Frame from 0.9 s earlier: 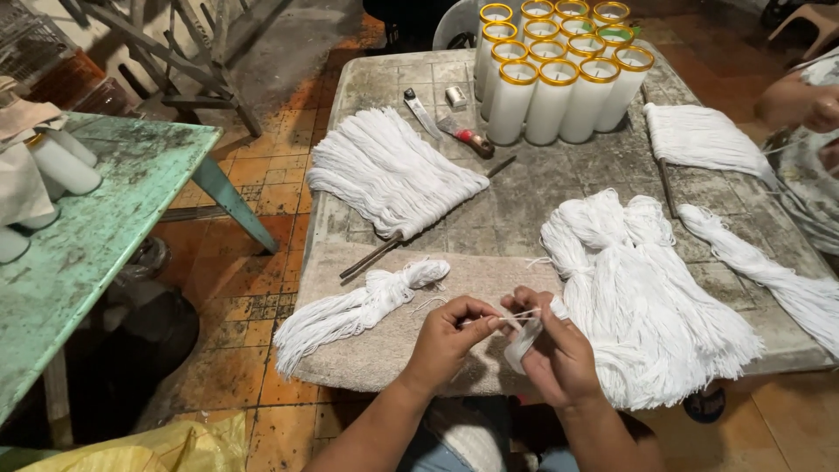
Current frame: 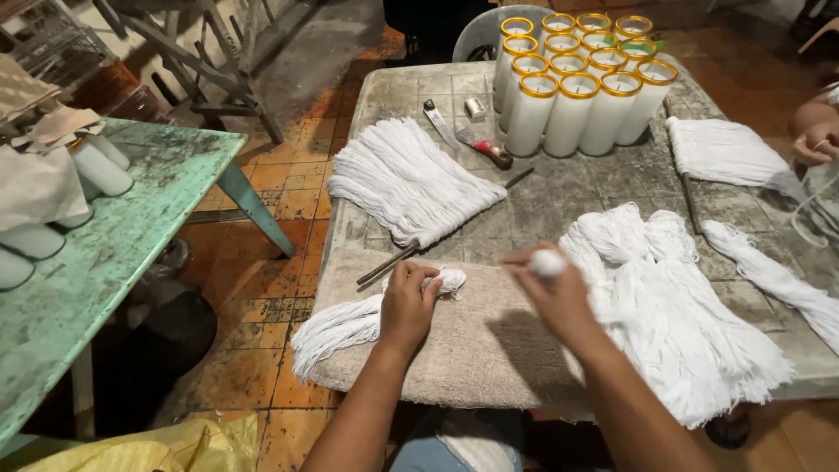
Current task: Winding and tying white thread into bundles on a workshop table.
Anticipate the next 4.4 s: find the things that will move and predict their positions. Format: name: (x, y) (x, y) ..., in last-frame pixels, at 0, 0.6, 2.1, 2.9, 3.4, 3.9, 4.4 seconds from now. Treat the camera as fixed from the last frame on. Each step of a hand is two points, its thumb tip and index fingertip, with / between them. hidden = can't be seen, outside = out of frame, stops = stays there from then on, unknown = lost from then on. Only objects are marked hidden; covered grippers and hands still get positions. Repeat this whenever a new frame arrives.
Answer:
looped hank of white thread: (548, 264) (514, 240) (616, 350) (621, 353) (604, 359) (650, 350) (582, 356)
single strand of white thread: hidden hidden (514, 329) (513, 333) (496, 336) (504, 338) (535, 339)
left hand: (440, 282)/(435, 276) (441, 286)/(435, 278) (444, 329)/(446, 341) (446, 330)/(444, 334) (418, 352)/(414, 352) (419, 357)/(416, 350) (539, 345)/(544, 308)
right hand: (512, 273)/(514, 261) (486, 247)/(486, 248) (649, 278)/(656, 284) (661, 281)/(672, 290) (624, 291)/(628, 294) (680, 290)/(704, 247) (537, 342)/(545, 307)

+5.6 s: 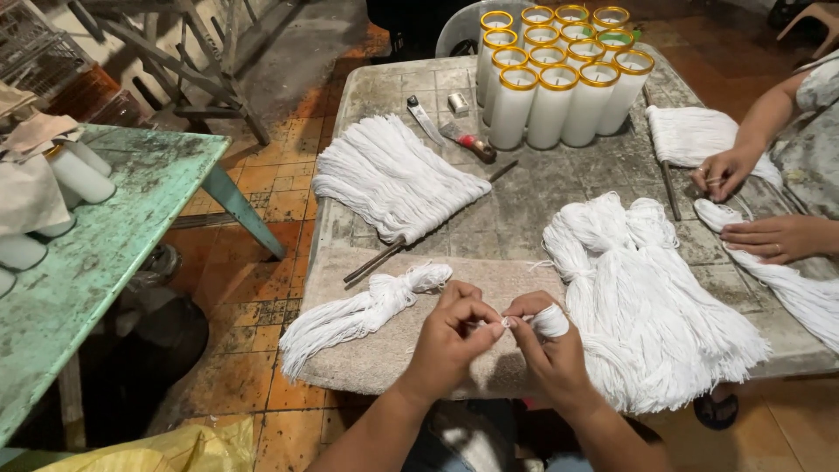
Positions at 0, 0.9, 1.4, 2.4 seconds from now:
looped hank of white thread: (551, 323) (575, 328) (557, 264) (554, 297)
left hand: (501, 328)/(498, 327) (489, 322)/(489, 324) (438, 285)/(429, 282) (418, 269)/(421, 263)
right hand: (512, 317)/(509, 317) (543, 349)/(552, 281) (549, 265)/(546, 252) (532, 269)/(534, 269)

